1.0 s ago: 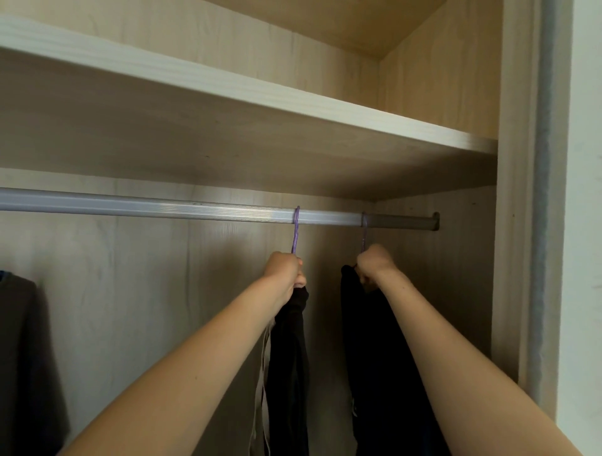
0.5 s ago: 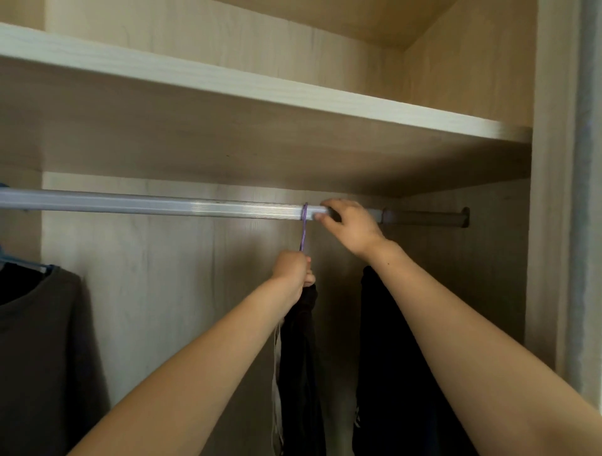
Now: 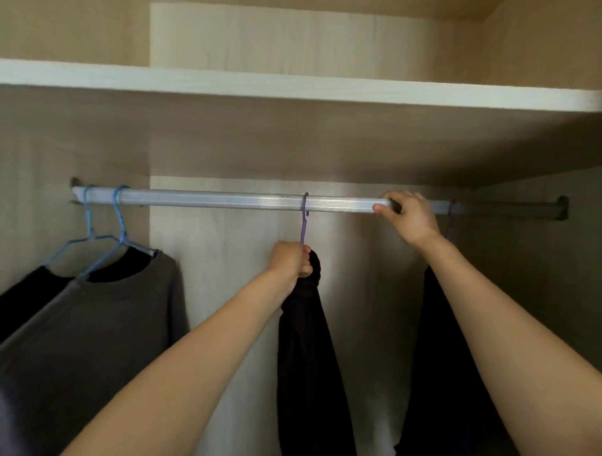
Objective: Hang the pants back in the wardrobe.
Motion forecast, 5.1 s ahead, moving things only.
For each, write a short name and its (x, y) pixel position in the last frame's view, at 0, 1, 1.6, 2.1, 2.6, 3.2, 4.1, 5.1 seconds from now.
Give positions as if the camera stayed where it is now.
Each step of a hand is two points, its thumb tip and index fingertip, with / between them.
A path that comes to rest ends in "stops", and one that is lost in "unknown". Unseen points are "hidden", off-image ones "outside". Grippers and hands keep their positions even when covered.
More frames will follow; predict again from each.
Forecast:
black pants with drawstring on purple hanger: (310, 371) (173, 382) (212, 391) (293, 383) (365, 372) (341, 376) stops
grey T-shirt on blue hanger: (94, 348) (94, 348) (94, 348) (94, 348) (94, 348) (104, 393) (211, 385) (186, 407)
black T-shirt on blue hanger: (24, 301) (24, 301) (24, 301) (24, 301) (24, 301) (24, 301) (24, 301) (50, 394)
left hand: (301, 254)/(310, 249) (219, 251)/(224, 253) (245, 260)/(237, 260) (323, 272)/(316, 254) (351, 272)/(349, 253) (110, 259)/(96, 252) (228, 269)/(225, 278) (121, 252)/(116, 252)

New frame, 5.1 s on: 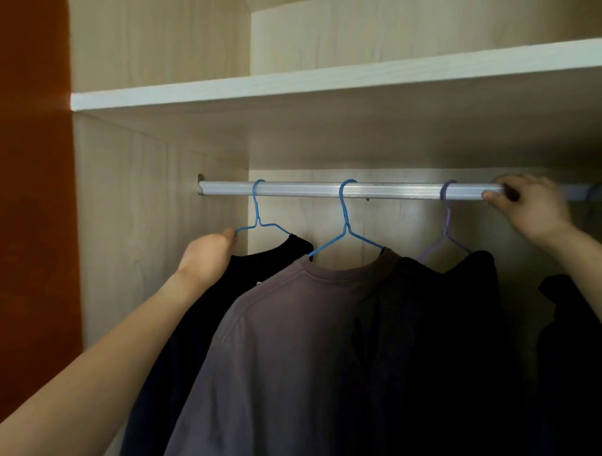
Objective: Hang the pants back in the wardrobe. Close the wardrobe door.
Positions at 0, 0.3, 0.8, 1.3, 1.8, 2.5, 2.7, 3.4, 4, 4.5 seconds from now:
black T-shirt on blue hanger: (188, 343) (198, 333) outside outside outside outside outside outside hidden hidden
left hand: (234, 235)/(229, 236) (242, 237)/(238, 237) (237, 229)/(234, 218) outside outside outside outside outside outside outside
right hand: (482, 193)/(496, 187) (485, 193)/(495, 189) (514, 188)/(511, 178) outside outside outside outside outside outside outside

